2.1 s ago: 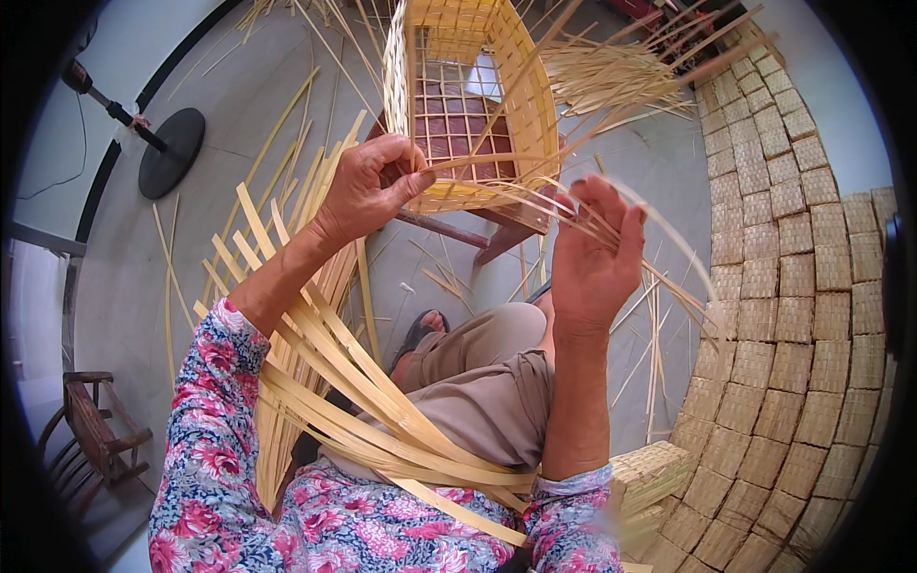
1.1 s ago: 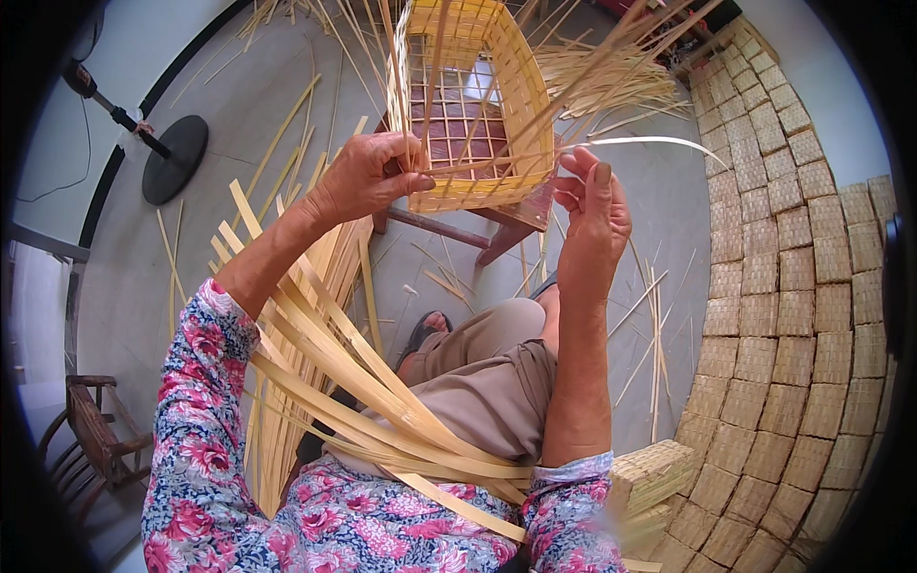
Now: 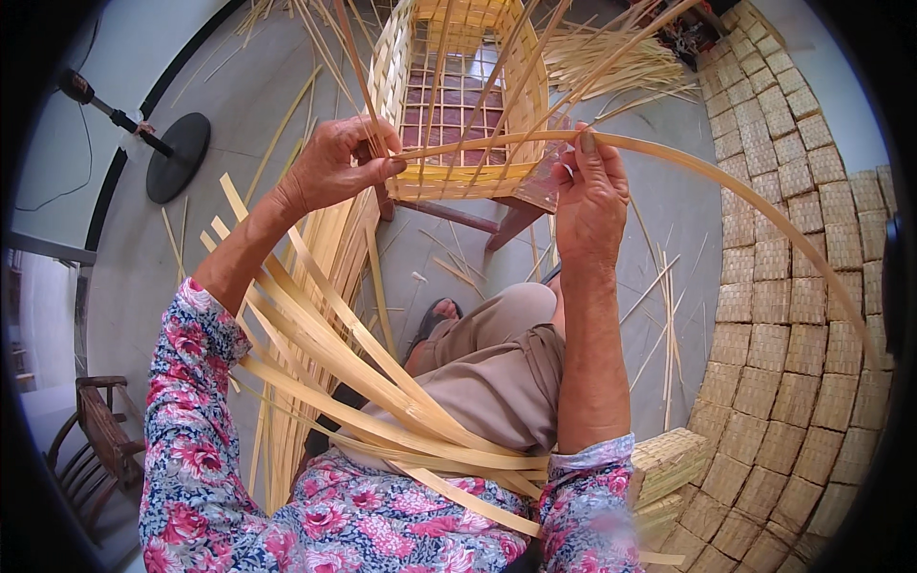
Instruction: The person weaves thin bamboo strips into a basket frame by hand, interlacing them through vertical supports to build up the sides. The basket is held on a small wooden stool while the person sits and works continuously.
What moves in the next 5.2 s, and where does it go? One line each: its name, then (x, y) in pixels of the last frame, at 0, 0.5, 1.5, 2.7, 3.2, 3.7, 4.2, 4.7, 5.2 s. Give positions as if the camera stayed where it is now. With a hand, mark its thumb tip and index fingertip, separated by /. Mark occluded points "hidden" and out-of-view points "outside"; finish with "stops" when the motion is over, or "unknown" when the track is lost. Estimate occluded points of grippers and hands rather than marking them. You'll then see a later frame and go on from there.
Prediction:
partly woven bamboo basket: (458, 95) (462, 97) (458, 100) (460, 101) (452, 77) (475, 77) (482, 74) (483, 78) (480, 70)
long thin bamboo weaving strip: (573, 136) (573, 147) (552, 155) (551, 154) (534, 146) (547, 149) (533, 159) (533, 159) (521, 156)
left hand: (402, 165)/(392, 155) (402, 166)/(393, 157) (394, 164)/(386, 153) (391, 158)/(387, 123) (431, 147)/(376, 76) (410, 80)/(395, 58) (405, 81)/(390, 57) (420, 150)/(410, 134) (491, 159)/(509, 122)
right hand: (592, 141)/(587, 131) (590, 149)/(590, 144) (560, 152)/(553, 149) (561, 153)/(554, 147) (569, 152)/(562, 146) (569, 158)/(560, 152) (550, 167)/(544, 163) (551, 161)/(544, 158) (523, 158)/(518, 155)

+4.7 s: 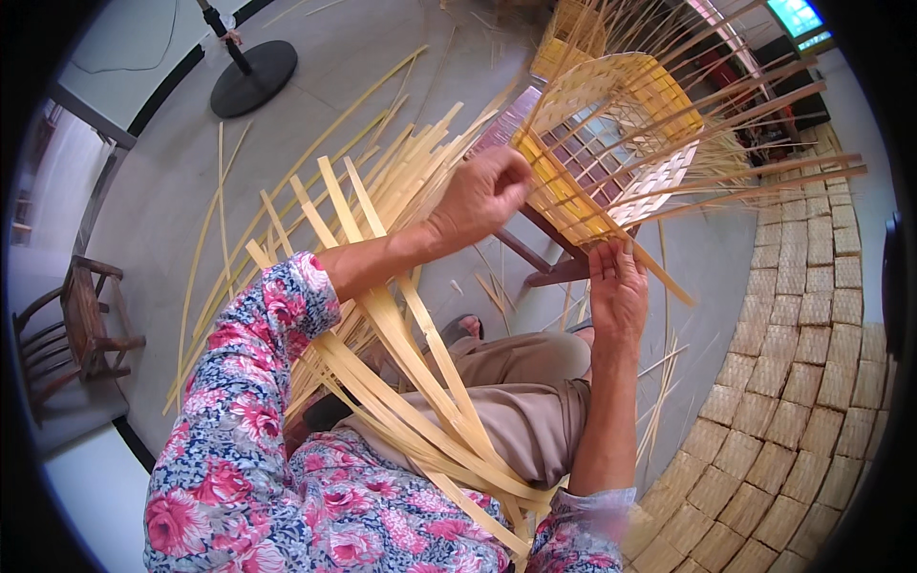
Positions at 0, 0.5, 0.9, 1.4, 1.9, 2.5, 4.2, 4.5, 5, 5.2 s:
partly woven bamboo basket: (602, 146) (607, 143) (605, 158) (609, 159) (601, 170) (598, 196) (621, 172) (622, 164) stops
long thin bamboo weaving strip: (616, 233) (612, 231) (612, 231) (603, 228) (592, 239) (575, 283) (613, 261) (600, 345) (600, 318) (603, 321)
left hand: (533, 193)/(527, 173) (589, 226)/(616, 201) (594, 217)/(593, 209) (578, 207)/(580, 199) (562, 223)/(574, 215) (527, 284)/(540, 273) (555, 225)/(554, 215) (562, 228)/(564, 213) (572, 230)/(574, 215) (572, 232)/(575, 217)
right hand: (631, 243)/(625, 235) (611, 232)/(607, 226) (609, 226)/(602, 221) (613, 228)/(620, 227) (588, 246)/(590, 247) (554, 278)/(583, 287) (634, 246)/(635, 234) (597, 244)/(595, 214) (645, 235)/(661, 212) (640, 238)/(648, 226)

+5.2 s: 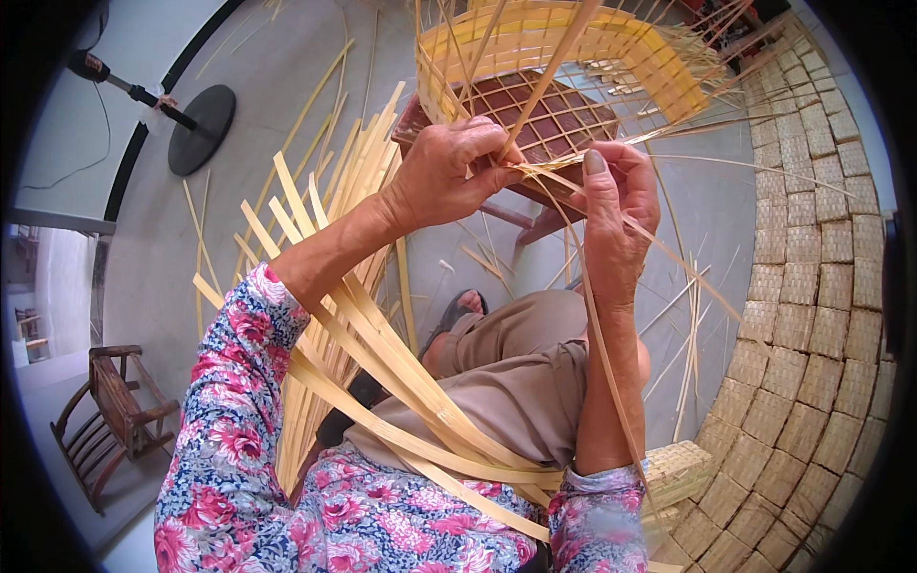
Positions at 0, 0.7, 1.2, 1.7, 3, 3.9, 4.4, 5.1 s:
partly woven bamboo basket: (552, 86) (554, 92) (556, 93) (565, 99) (565, 105) (563, 89) (567, 100) (565, 99)
long thin bamboo weaving strip: (582, 265) (638, 159) (626, 150) (623, 153) (598, 170) (596, 157) (602, 169) (612, 167)
left hand: (517, 176)/(515, 159) (514, 160)/(504, 154) (515, 161)/(502, 147) (507, 161)/(495, 154) (455, 136)/(463, 117) (455, 97)/(427, 59) (434, 128)/(437, 95) (468, 136)/(449, 135)
right hand: (590, 159)/(598, 143) (667, 184)/(638, 174) (624, 157)/(613, 136) (629, 163)/(613, 162) (597, 157)/(591, 160) (597, 151)/(588, 152) (600, 156)/(590, 161) (616, 157)/(607, 160)

